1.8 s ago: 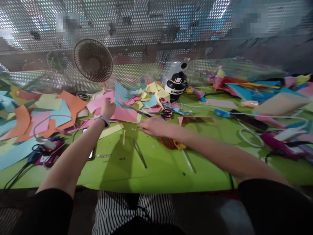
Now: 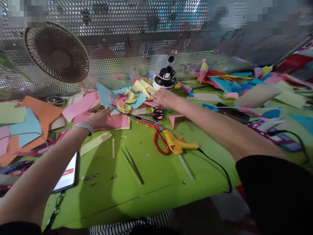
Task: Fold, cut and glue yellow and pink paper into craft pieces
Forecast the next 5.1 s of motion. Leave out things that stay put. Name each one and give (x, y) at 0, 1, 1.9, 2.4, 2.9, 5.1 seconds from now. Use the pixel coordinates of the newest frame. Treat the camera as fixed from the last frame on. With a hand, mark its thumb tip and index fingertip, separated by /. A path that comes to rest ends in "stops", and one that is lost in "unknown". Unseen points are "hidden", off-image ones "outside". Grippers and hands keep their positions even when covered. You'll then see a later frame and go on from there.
large yellow paper sheet: hidden hidden hidden hidden (107, 90) (119, 191)
blue paper sheet: (108, 98) (110, 93) (109, 91) (109, 91) hidden (106, 102)
left hand: (115, 129)/(114, 110) (115, 95)/(119, 93) unknown
right hand: (155, 101)/(155, 104) (146, 114)/(146, 113) (102, 118)/(107, 122) (122, 114)/(125, 116) (122, 106)/(123, 110) (158, 168)/(138, 155)

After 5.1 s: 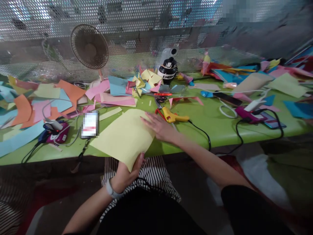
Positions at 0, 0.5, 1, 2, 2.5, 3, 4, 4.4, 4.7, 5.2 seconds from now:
large yellow paper sheet: (125, 136) (133, 145) (137, 136) (137, 134) (138, 135) (138, 136) (137, 125) (142, 132) (141, 130) (138, 128)
wide yellow paper strip: (110, 114) (110, 114) (110, 114) (110, 114) (110, 114) (110, 114) (110, 114) (110, 114) (120, 110) (120, 100)
blue and pink paper scraps: (179, 93) (179, 93) (179, 93) (177, 89) (179, 47) (142, 71) (147, 75) (147, 75) (147, 75) hidden
left hand: (145, 156)/(151, 155) (107, 155)/(98, 143) (117, 146)/(126, 140) (119, 141)/(129, 134) (117, 140)/(129, 134) (119, 142)/(129, 134) (126, 145)/(131, 138) (128, 134)/(126, 118) (118, 117)/(119, 109) (115, 103)/(120, 102)
right hand: (154, 129)/(140, 119) (148, 147)/(139, 143) (154, 138)/(145, 124) (176, 92)/(178, 83) (184, 61)/(183, 67) (148, 80)/(146, 77) (161, 141)/(153, 141) (168, 140)/(159, 141) (167, 138)/(159, 140) (166, 138)/(156, 139)

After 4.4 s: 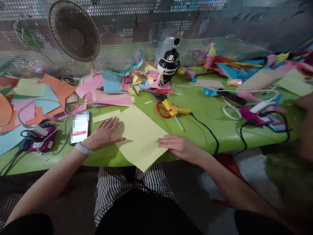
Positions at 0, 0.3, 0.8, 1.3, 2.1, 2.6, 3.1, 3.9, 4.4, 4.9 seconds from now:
large yellow paper sheet: (138, 137) (137, 134) (135, 133) (135, 132) (126, 124) (122, 122) (124, 121) (126, 120) stops
wide yellow paper strip: (107, 116) (114, 111) (114, 98) (112, 96) stops
left hand: (123, 139)/(121, 121) (112, 119)/(113, 109) (109, 103)/(114, 101) (124, 158)/(133, 139) (120, 135)/(117, 134) (139, 145)/(141, 128) (140, 148)/(142, 128) (140, 148)/(142, 127) (140, 147)/(143, 126) (140, 145)/(144, 125)
right hand: (167, 147)/(157, 148) (167, 145)/(157, 146) (165, 144)/(154, 145) (166, 138)/(155, 140) (153, 126)/(153, 127) (151, 120)/(149, 116) (143, 142)/(141, 126) stops

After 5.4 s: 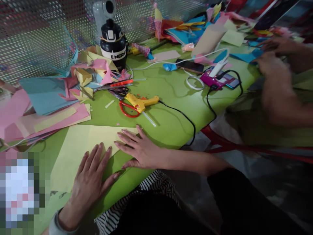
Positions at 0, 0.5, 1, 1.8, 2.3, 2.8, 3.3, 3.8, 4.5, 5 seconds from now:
large yellow paper sheet: (86, 149) (86, 148) (88, 151) (86, 154) (90, 158) (87, 160) (92, 154) (89, 164) (87, 162) (86, 160)
left hand: (118, 175)/(112, 149) (118, 175)/(112, 149) (119, 177)/(111, 152) (121, 186)/(114, 156) (97, 220)/(89, 184) (92, 227)/(82, 189) unknown
right hand: (123, 169)/(115, 143) (123, 169)/(116, 144) (125, 171)/(117, 147) (129, 170)/(120, 146) (140, 163)/(135, 136) (86, 217)/(83, 170) (135, 163)/(138, 133) unknown

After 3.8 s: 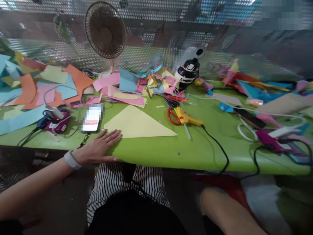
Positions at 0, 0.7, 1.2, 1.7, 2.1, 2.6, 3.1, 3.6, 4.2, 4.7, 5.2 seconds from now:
large yellow paper sheet: (137, 124) (133, 124) (136, 121) (137, 81) (142, 132) (142, 133) (142, 124) (139, 120) (139, 120) (142, 118) (142, 118)
left hand: (116, 161)/(123, 136) (118, 163)/(124, 136) (114, 135)/(102, 108) (119, 106)/(117, 100) (120, 131)/(127, 132) (115, 144)/(122, 141) unknown

